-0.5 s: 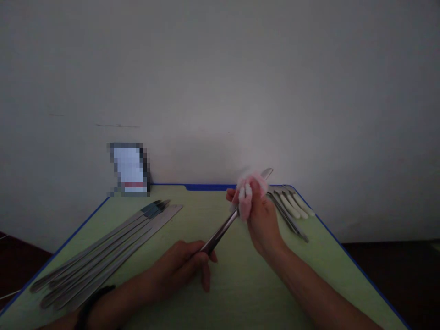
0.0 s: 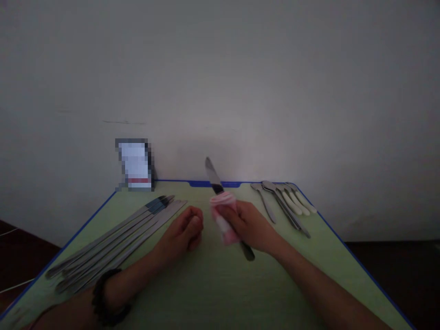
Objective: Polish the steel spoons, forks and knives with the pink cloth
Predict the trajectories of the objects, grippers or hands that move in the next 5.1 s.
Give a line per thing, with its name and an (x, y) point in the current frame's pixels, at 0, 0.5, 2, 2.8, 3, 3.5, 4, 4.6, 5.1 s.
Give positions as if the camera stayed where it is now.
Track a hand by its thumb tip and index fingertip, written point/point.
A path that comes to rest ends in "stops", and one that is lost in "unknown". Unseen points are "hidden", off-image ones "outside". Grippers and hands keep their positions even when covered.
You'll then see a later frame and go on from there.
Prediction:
pink and white striped cloth: (225, 215) (243, 233) (227, 263) (227, 267) (227, 267) (227, 267) (227, 267) (210, 262) (213, 233)
steel table knife: (228, 208) (209, 210) (195, 235) (255, 219) (256, 219) (259, 219) stops
steel table knife: (142, 241) hidden hidden hidden hidden hidden hidden (144, 228) (166, 236)
left hand: (201, 215)/(203, 221) (185, 192)/(193, 197) (186, 178)/(189, 192) (246, 193)/(241, 193) (246, 199)/(241, 185) (253, 199)/(249, 186) (255, 200)/(251, 185) (182, 219)/(185, 196) (156, 263)/(164, 235)
right hand: (218, 206)/(224, 226) (232, 228)/(239, 244) (233, 255)/(229, 223) (264, 246)/(256, 229) (264, 246)/(259, 231) (266, 242)/(260, 227) (272, 240)/(263, 226) (211, 306)/(202, 249) (210, 247)/(210, 221)

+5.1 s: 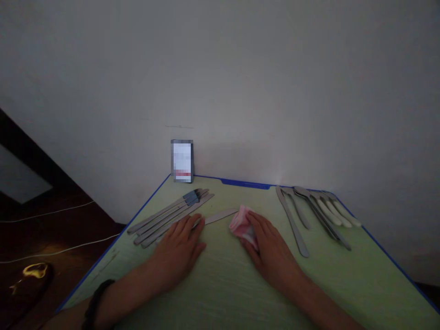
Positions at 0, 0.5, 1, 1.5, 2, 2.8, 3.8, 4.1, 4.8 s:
pink and white striped cloth: (243, 227) (247, 223) (272, 184) (251, 185) (243, 201) (246, 208) (273, 193) (266, 193) (286, 184)
steel table knife: (203, 223) (219, 208) (236, 194) (242, 196) (246, 203) (247, 210) (253, 218) (254, 213) (266, 208)
right hand: (244, 238)/(244, 215) (256, 240)/(248, 218) (282, 182)/(280, 184) (271, 174)/(258, 176) (247, 186)/(236, 191) (256, 191)/(240, 200) (286, 181)/(261, 187) (274, 180)/(254, 193) (289, 175)/(270, 183)

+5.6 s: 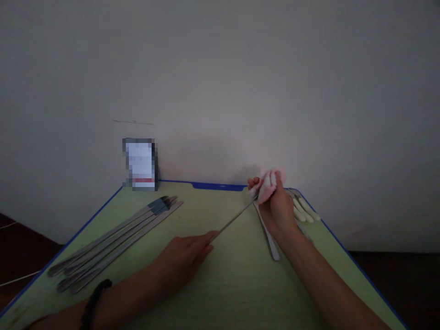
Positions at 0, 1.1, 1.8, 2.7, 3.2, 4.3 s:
pink and white striped cloth: (269, 185) (243, 185) (251, 183) (218, 195) (213, 202) (210, 209)
steel table knife: (240, 214) (230, 215) (235, 210) (218, 210) (214, 207) (213, 207)
left hand: (210, 247)/(219, 235) (219, 243)/(212, 252) (216, 239)/(217, 236) (237, 157)/(248, 168) (224, 169)/(227, 174) (209, 185)/(210, 178)
right hand: (274, 172)/(262, 174) (257, 172)/(234, 185) (256, 170)/(242, 185) (215, 188)/(215, 205) (211, 193)/(215, 212) (209, 205)/(213, 218)

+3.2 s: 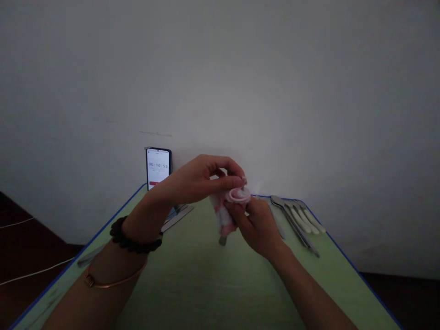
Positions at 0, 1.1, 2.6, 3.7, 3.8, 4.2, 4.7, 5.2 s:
pink and white striped cloth: (229, 207) (227, 213) (250, 191) (272, 177) (262, 182) (261, 184) (246, 184) (245, 189)
steel table knife: (231, 211) (229, 212) (236, 212) (237, 205) (237, 205) (236, 201) stops
left hand: (242, 180)/(244, 184) (229, 193)/(228, 187) (237, 210)/(237, 206) (240, 207)/(239, 210) (240, 203)/(242, 202) (245, 185)/(241, 185) (241, 183)/(239, 177) (244, 177)/(246, 169)
right hand: (228, 199)/(230, 216) (225, 210)/(227, 222) (246, 189)/(248, 184) (273, 171)/(269, 174) (264, 175)/(260, 178) (261, 177)/(258, 176) (247, 198)/(242, 186) (264, 173)/(255, 175)

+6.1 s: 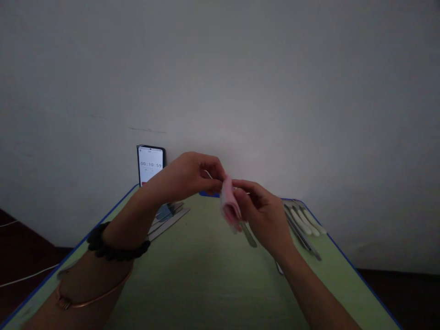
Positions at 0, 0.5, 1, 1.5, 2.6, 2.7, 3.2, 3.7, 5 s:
pink and white striped cloth: (231, 204) (225, 224) (243, 240) (234, 210) (241, 206) (245, 210) (237, 206) (243, 204) (229, 207)
steel table knife: (237, 214) (221, 202) (213, 196) (226, 200) (222, 189) (220, 190) (237, 203) (226, 193) (232, 206)
left hand: (225, 186)/(226, 184) (213, 169)/(210, 167) (175, 131)/(170, 151) (180, 130)/(179, 166) (170, 131)/(161, 155) (164, 129)/(158, 154) (219, 156)/(216, 189) (177, 137)/(169, 161) (211, 151)/(201, 172)
right hand: (235, 188)/(230, 185) (224, 216)/(223, 221) (233, 224)/(234, 237) (227, 212)/(232, 217) (236, 209)/(242, 209) (239, 211)/(244, 212) (227, 210)/(237, 213) (237, 205)/(245, 208) (226, 207)/(232, 210)

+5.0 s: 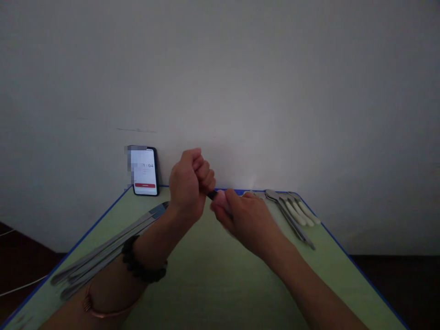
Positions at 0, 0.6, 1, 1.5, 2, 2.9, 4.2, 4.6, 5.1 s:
pink and white striped cloth: (221, 203) (226, 212) (242, 218) (233, 222) (230, 222) (228, 218) (273, 230) (259, 240) (292, 222)
steel table knife: (221, 201) (219, 202) (240, 204) (218, 189) (239, 220) (244, 227) (224, 199) (240, 221) (231, 190)
left hand: (198, 147)/(187, 168) (177, 146)/(167, 162) (217, 155)/(219, 145) (200, 141)/(194, 144) (220, 195)/(216, 189) (223, 193)/(219, 195) (184, 182)/(192, 183) (202, 200)/(208, 204) (188, 181)/(191, 186)
right hand: (218, 203)/(225, 206) (217, 208)/(225, 212) (233, 188)/(230, 206) (226, 194)/(224, 219) (222, 198)/(227, 222) (221, 198)/(225, 217) (257, 214)/(259, 228) (240, 222)/(248, 238) (272, 205)/(274, 222)

